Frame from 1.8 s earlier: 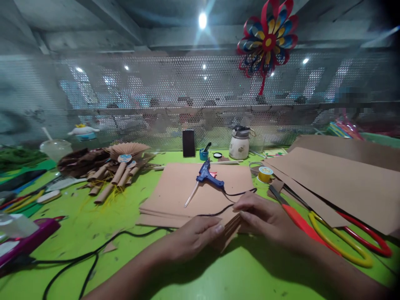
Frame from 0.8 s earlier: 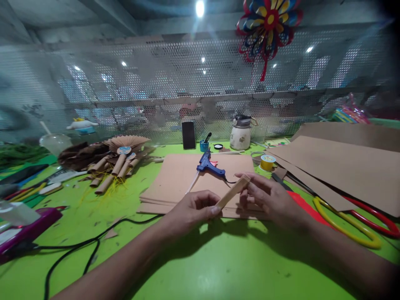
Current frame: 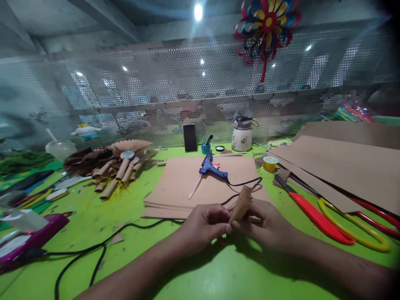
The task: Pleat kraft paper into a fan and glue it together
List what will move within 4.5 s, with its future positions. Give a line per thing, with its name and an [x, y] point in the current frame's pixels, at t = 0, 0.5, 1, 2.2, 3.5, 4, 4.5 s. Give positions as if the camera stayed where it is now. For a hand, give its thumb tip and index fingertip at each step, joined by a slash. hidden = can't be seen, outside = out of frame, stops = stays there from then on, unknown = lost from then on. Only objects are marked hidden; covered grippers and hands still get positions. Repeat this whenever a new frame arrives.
pleated kraft paper strip: [240, 207] [240, 209] [241, 207] [208, 164] [214, 161] [213, 160] [205, 158]
left hand: [238, 231]/[236, 226] [238, 233]/[239, 231] [239, 234]/[240, 232] [206, 176]/[207, 176] [214, 178]/[213, 179] [210, 176]/[211, 175] [201, 173]/[202, 173]
right hand: [237, 230]/[230, 220] [238, 220]/[232, 222] [240, 215]/[236, 219] unknown

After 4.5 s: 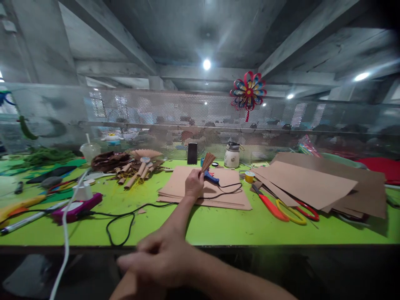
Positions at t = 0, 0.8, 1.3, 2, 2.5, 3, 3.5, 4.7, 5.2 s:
pleated kraft paper strip: [206, 164] [221, 169] [221, 172] [224, 175] [226, 175] [226, 174] [226, 175] [224, 177] [223, 181]
left hand: [203, 174]/[203, 174] [215, 179]/[218, 181] [216, 180]/[216, 183] [220, 184]/[221, 189] [225, 181]/[229, 184] [226, 181]/[226, 185] [227, 179]/[228, 185] [226, 180]/[226, 186] [225, 183]/[222, 190]

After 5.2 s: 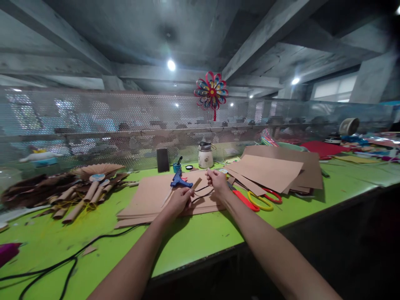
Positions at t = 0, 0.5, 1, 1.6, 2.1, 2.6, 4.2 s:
pleated kraft paper strip: [194, 187] [193, 186] [189, 182] [188, 186] [188, 185] [190, 186] [184, 181]
left hand: [196, 189]/[194, 197] [199, 191]/[197, 193] [195, 187]/[195, 187] [190, 183]/[192, 184] [194, 190]/[194, 187] [196, 193]/[196, 189] [174, 174]/[183, 177]
right hand: [204, 170]/[204, 177] [193, 178]/[194, 174] [193, 182]/[192, 173] [194, 182]/[192, 172] [195, 187]/[190, 175] [196, 187]/[192, 171] [188, 186]/[192, 188]

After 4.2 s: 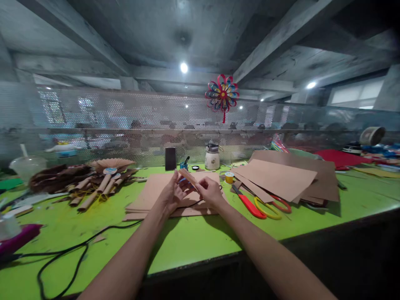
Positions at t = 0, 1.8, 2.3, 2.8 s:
pleated kraft paper strip: [191, 180] [181, 180] [178, 181] [176, 181]
white flip-lid water bottle: [212, 157] [209, 157] [210, 158] [208, 148]
right hand: [195, 185]/[198, 188] [207, 148]/[216, 149] [206, 152]/[218, 147] [206, 144]/[217, 138]

